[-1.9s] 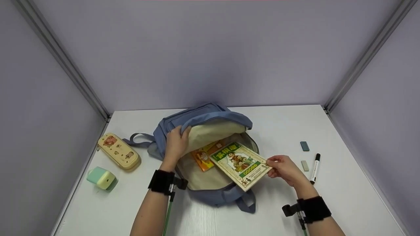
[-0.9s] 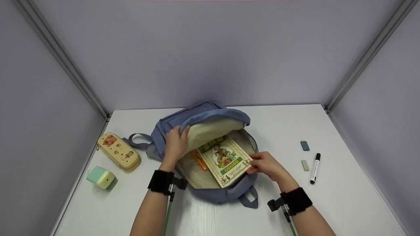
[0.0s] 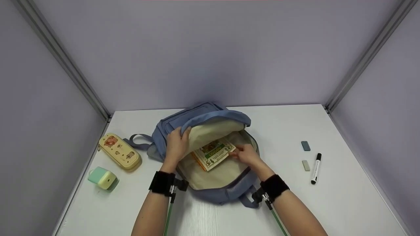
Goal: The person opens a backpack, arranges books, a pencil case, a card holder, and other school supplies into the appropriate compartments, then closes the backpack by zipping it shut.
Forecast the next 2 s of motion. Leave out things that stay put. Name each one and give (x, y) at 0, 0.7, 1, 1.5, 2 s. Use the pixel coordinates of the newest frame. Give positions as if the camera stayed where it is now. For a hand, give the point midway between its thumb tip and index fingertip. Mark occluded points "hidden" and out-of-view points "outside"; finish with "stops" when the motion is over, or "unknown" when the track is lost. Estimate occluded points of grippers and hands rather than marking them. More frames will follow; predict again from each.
left hand: (187, 132) (188, 135) (192, 140) (200, 146) (211, 159)
right hand: (235, 150) (243, 126) (241, 120) (242, 132) (244, 143)

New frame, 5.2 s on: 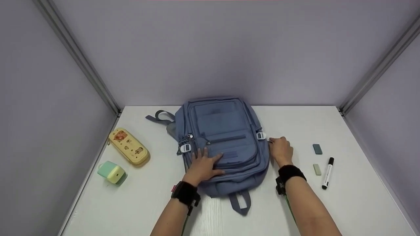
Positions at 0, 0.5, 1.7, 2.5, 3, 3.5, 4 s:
right hand: (269, 141) (271, 143) (273, 150) (274, 156) (271, 155) (272, 157) (271, 162)

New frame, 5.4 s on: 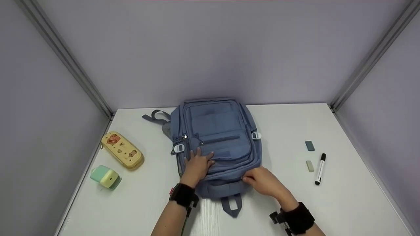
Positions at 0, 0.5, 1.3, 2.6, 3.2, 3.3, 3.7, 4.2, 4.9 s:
left hand: (213, 157) (215, 160) (235, 180) (210, 184) (204, 184) (205, 184) (204, 185) (188, 185) (177, 178)
right hand: (244, 182) (243, 183) (243, 184) (243, 172) (222, 177) stops

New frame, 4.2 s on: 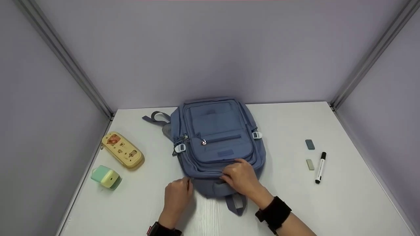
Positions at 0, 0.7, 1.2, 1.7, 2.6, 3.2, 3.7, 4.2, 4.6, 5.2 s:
left hand: (188, 184) (178, 177) (173, 167) (172, 158) (171, 151) (197, 165) (193, 166) (182, 153) (182, 145) (179, 138)
right hand: (221, 176) (221, 177) (221, 178) (220, 180) (220, 182) (215, 183) (230, 165) unknown

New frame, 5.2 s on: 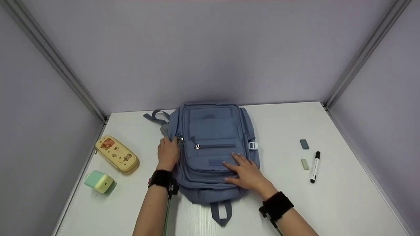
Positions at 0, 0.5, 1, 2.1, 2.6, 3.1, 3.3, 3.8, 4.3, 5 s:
left hand: (175, 141) (174, 142) (177, 142) (178, 156) (178, 164) (177, 170) (177, 174) (178, 175) (180, 177) (181, 178)

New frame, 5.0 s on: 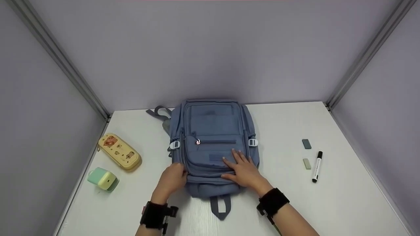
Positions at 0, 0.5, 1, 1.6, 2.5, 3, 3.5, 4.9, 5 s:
left hand: (183, 175) (196, 178) (208, 180) (213, 173) (210, 175) (210, 176) (209, 178) (221, 174) (221, 175)

